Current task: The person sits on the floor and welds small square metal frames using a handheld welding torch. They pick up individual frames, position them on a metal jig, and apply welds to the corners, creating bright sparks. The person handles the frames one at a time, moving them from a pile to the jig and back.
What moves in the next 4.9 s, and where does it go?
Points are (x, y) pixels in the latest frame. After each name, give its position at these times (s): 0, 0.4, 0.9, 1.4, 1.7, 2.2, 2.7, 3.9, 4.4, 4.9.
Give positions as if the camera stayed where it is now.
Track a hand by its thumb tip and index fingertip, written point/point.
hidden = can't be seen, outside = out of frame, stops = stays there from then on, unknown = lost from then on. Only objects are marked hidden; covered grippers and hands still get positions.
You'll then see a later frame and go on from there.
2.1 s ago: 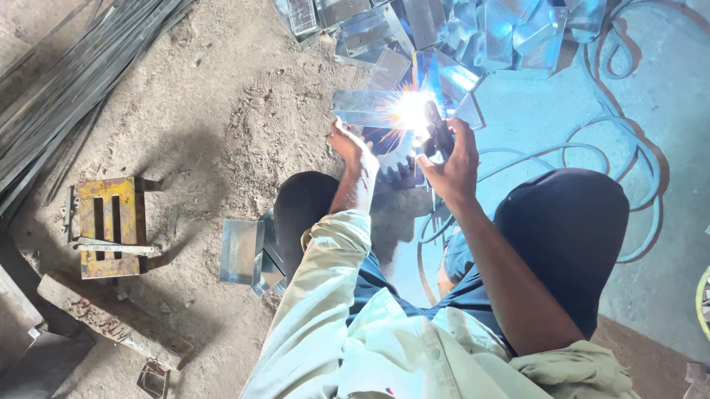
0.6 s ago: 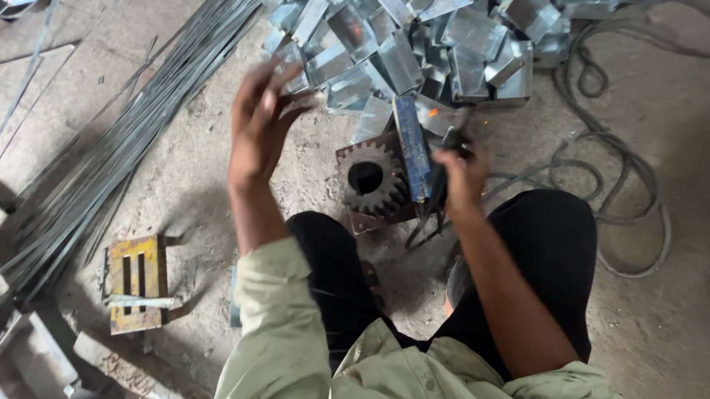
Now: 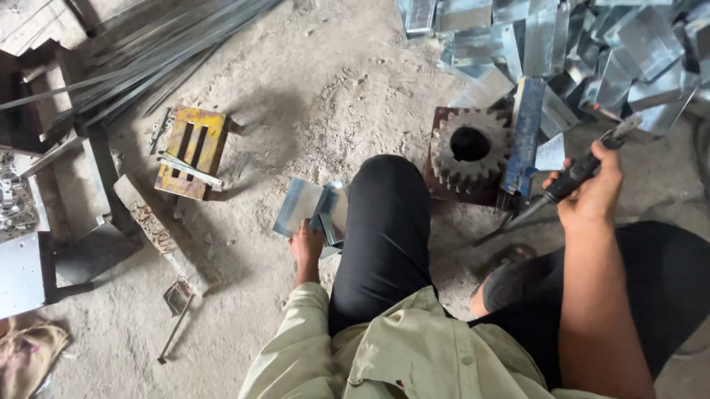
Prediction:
black welding electrode holder: (584, 166) (564, 178) (558, 145) (550, 158) (549, 141) (540, 146) (540, 152) (544, 154) (555, 140) (538, 151)
galvanized metal box frame: (297, 208) (316, 142) (511, 122) (492, 124) (481, 125) (481, 125) (481, 125) (481, 125) (493, 121) (467, 104)
left hand: (315, 228)/(307, 220) (312, 165)/(310, 155) (493, 103)/(484, 109) (453, 75)/(448, 67) (414, 66)/(419, 71) (411, 68)/(420, 76) (412, 67)/(419, 70) (413, 67)/(420, 68) (482, 138)/(479, 99) (466, 103)/(461, 100)
right hand: (602, 146)/(582, 156) (571, 157)/(570, 162) (515, 158)/(571, 137) (518, 157)/(559, 137) (509, 163)/(566, 134) (504, 167)/(557, 137) (510, 167)/(551, 145) (511, 159)/(555, 134) (514, 160)/(569, 135) (502, 167)/(554, 142)

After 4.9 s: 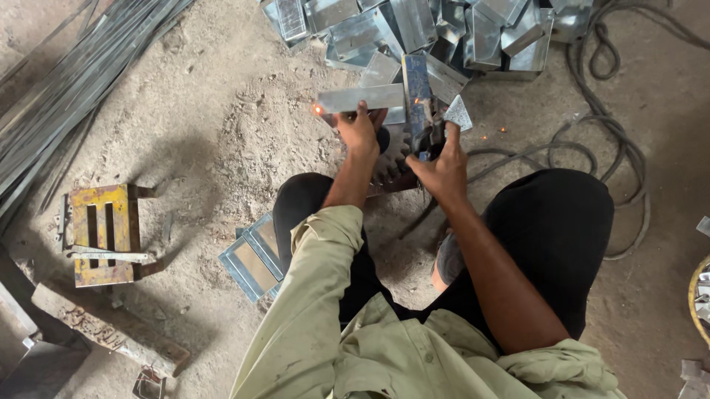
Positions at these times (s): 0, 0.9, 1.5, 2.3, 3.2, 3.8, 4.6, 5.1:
black welding electrode holder: (435, 133) (429, 128) (433, 125) (438, 126) (434, 131) (432, 129) (446, 121) (439, 128)
galvanized metal box frame: (361, 104) (367, 112) (371, 105) (372, 119) (380, 124) (381, 122) (380, 120) (369, 103)
left hand: (361, 103)/(357, 100) (341, 125)/(348, 130) (346, 125)/(348, 130) (365, 105)/(371, 106) (380, 106)/(382, 89) (353, 93)/(351, 77) (390, 144)/(372, 96) (368, 101)/(362, 98)

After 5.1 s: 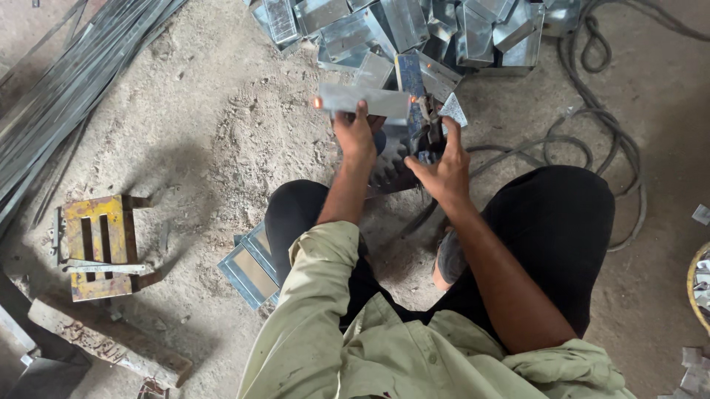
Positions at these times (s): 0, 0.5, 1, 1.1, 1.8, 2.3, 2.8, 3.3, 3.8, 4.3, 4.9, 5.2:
black welding electrode holder: (435, 127) (427, 134) (429, 137) (429, 136) (455, 120) (456, 118) (438, 122) (438, 124) (434, 128) (429, 130) (428, 133) (426, 124)
galvanized metal box frame: (259, 243) (259, 243) (259, 243) (259, 243) (259, 243) (259, 243) (259, 243) (253, 243) (248, 88) (376, 116) (363, 124) (363, 124)
left hand: (363, 102)/(356, 99) (357, 125)/(355, 129) (344, 130)/(347, 133) (343, 129)/(347, 133) (362, 94)/(361, 93) (298, 56)/(295, 31) (252, 274)/(248, 275) (289, 234)/(281, 233) (256, 120)/(247, 119) (368, 103)/(357, 111) (298, 82)/(304, 87) (294, 86)/(305, 96)
right hand: (408, 158)/(444, 117) (406, 163)/(438, 121) (407, 163)/(434, 126) (408, 161)/(433, 127) (428, 139)/(463, 109) (426, 142)/(468, 109) (415, 144)/(450, 108) (417, 149)/(442, 115) (413, 148)/(445, 114) (409, 149)/(439, 109) stops

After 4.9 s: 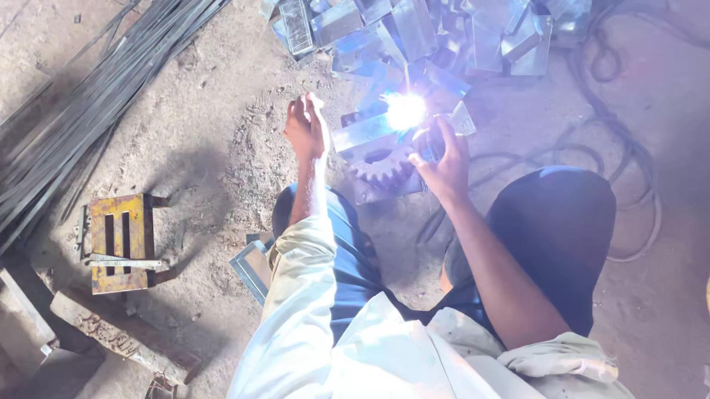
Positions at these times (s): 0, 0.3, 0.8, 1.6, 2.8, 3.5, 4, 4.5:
black welding electrode holder: (434, 140) (432, 131) (431, 131) (440, 126) (425, 138) (430, 148) (434, 131) (437, 127)
left hand: (307, 93)/(313, 98) (303, 97)/(314, 106) (305, 95)/(314, 102) (382, 139)/(363, 108) (330, 145)/(335, 150) (328, 146)/(335, 154) (353, 118)/(359, 123) (379, 148)/(381, 143)

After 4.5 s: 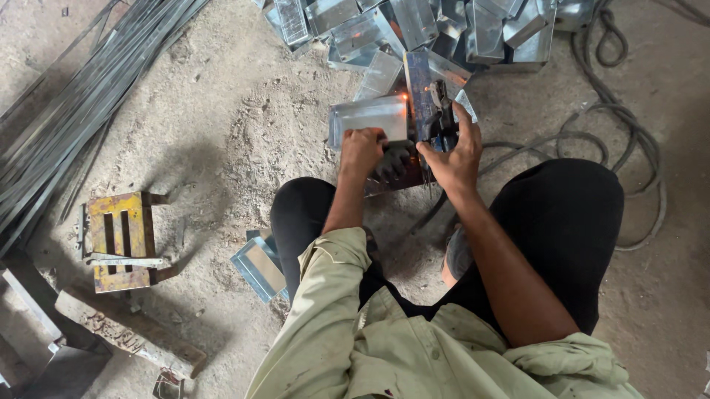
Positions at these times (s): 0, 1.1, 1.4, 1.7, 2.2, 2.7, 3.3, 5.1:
black welding electrode holder: (443, 116) (435, 130) (435, 131) (435, 128) (449, 118) (446, 117) (430, 127) (461, 113)
galvanized metal box frame: (368, 122) (375, 129) (375, 129) (375, 129) (375, 129) (363, 85) (367, 105) hidden
left hand: (382, 138)/(384, 132) (327, 90)/(322, 78) (268, 116)/(258, 103) (271, 115)/(265, 103) (269, 101)/(247, 85) (376, 110)/(359, 96) (372, 103)/(367, 109) outside
right hand: (420, 145)/(456, 104) (418, 156)/(442, 111) (416, 155)/(442, 111) (415, 150)/(435, 113) (426, 143)/(461, 104) (423, 145)/(458, 106) (413, 156)/(438, 110) (435, 133)/(471, 98)

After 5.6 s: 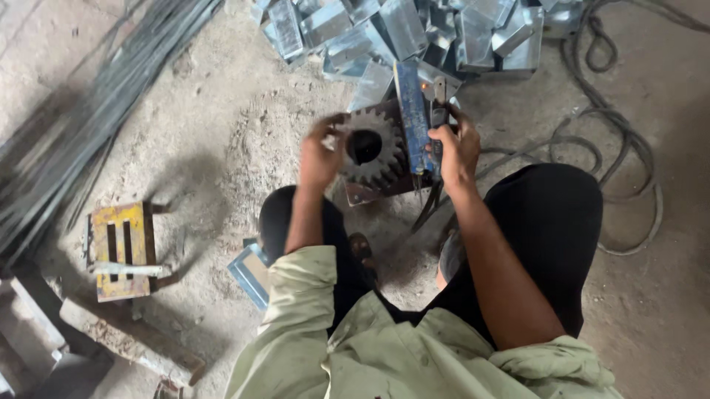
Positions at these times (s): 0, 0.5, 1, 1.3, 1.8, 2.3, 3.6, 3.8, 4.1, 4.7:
black welding electrode holder: (438, 116) (428, 137) (429, 140) (432, 140) (424, 127) (417, 128) (493, 100) (489, 107) (500, 99) (583, 103)
galvanized metal box frame: (250, 275) (253, 262) (236, 221) (303, 98) (370, 124) (354, 131) stops
left hand: (342, 135)/(338, 119) (293, 267)/(269, 256) (249, 233)/(236, 224) (288, 103)/(288, 111) (360, 107)/(354, 114) (292, 95)/(296, 99) (420, 195)/(430, 182) (407, 199)/(417, 192) (428, 244)/(439, 235) (418, 279)/(426, 281)
right hand: (436, 129)/(444, 104) (424, 127)/(425, 126) (436, 121)/(424, 129) (432, 127)/(429, 121) (406, 149)/(433, 110) (403, 152)/(425, 111) (484, 107)/(489, 92) (481, 117)/(489, 99) (477, 114)/(498, 91) (623, 100)/(590, 75)

